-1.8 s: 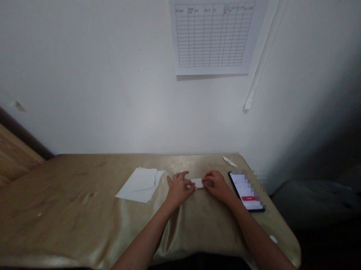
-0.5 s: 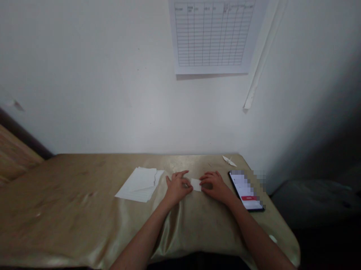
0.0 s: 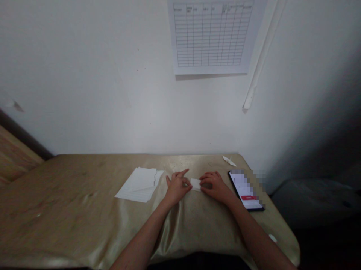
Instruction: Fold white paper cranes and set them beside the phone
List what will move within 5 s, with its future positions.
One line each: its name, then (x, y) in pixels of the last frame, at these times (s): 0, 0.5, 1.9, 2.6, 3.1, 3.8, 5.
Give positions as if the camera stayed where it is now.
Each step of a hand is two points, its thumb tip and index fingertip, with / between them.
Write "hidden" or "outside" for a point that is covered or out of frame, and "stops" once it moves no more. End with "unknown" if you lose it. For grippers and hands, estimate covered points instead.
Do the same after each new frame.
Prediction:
left hand: (190, 187)/(190, 188) (191, 185)/(191, 188) (195, 192)/(195, 185) (197, 191)/(195, 185) (196, 191)/(194, 184) (198, 191)/(198, 184) (198, 191)/(198, 181)
right hand: (203, 188)/(200, 186) (203, 186)/(199, 186) (201, 180)/(201, 182) (201, 180)/(201, 181) stops

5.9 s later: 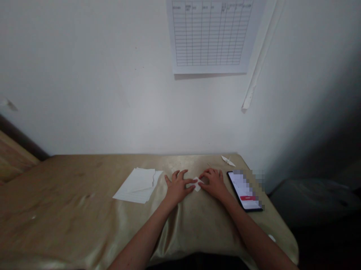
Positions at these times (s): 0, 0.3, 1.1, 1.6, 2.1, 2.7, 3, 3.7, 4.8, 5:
right hand: (200, 182)/(200, 179) (198, 187)/(200, 179) (200, 189)/(199, 188) (201, 183)/(199, 181) (200, 185)/(199, 178) (200, 186)/(196, 183) (200, 187)/(195, 186) (197, 188)/(197, 189) (198, 185)/(194, 184) (198, 185)/(194, 184)

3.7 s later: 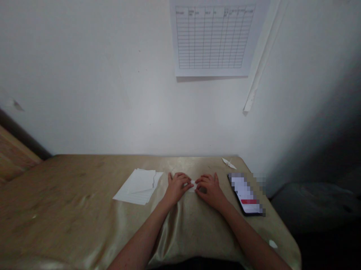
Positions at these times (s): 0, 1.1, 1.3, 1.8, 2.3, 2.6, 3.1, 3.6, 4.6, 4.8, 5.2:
left hand: (193, 185)/(192, 186) (193, 185)/(193, 184) (193, 184)/(193, 184) (192, 185)/(193, 185) (192, 187)/(192, 187) (192, 187)/(192, 187) (191, 185)/(192, 183) (191, 186)/(191, 185) (196, 196)/(191, 186) (194, 192)/(191, 187) (190, 185)/(191, 184)

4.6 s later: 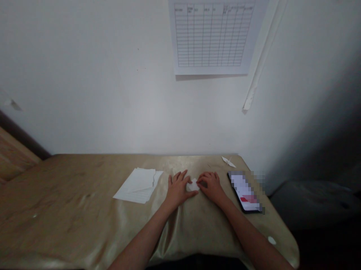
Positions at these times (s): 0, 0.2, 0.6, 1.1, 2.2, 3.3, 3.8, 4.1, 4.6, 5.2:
left hand: (196, 194)/(191, 185) (194, 191)/(191, 185) (190, 183)/(191, 183) (191, 188)/(191, 183) (193, 193)/(192, 184) (190, 185)/(191, 184) (192, 194)/(191, 183) (193, 191)/(191, 184) (192, 187)/(194, 177) (191, 188)/(193, 181)

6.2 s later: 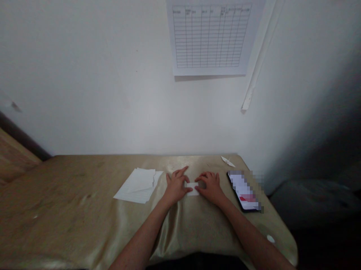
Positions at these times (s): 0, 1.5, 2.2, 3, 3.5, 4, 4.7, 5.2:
small folded white paper: (193, 189) (198, 179) (196, 184) stops
left hand: (189, 190)/(189, 185) (194, 188)/(196, 181) (192, 187)/(194, 181) (195, 193)/(195, 181) (192, 191)/(192, 187) (190, 189)/(192, 183) stops
right hand: (197, 187)/(195, 181) (204, 181)/(199, 182) (200, 183)/(197, 183) (206, 185)/(198, 183) (202, 184)/(199, 183) (201, 182)/(199, 182) stops

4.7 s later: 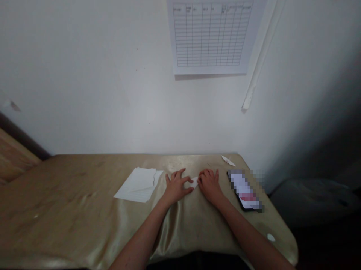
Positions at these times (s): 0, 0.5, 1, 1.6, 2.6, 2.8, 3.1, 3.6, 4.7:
right hand: (199, 180)/(198, 179) (199, 180)/(198, 179) (199, 180)/(198, 178) (199, 178)/(198, 177) (197, 183)/(200, 179) (198, 180)/(200, 180) (200, 178)/(200, 180) (202, 176)/(201, 177) (196, 187)/(199, 178)

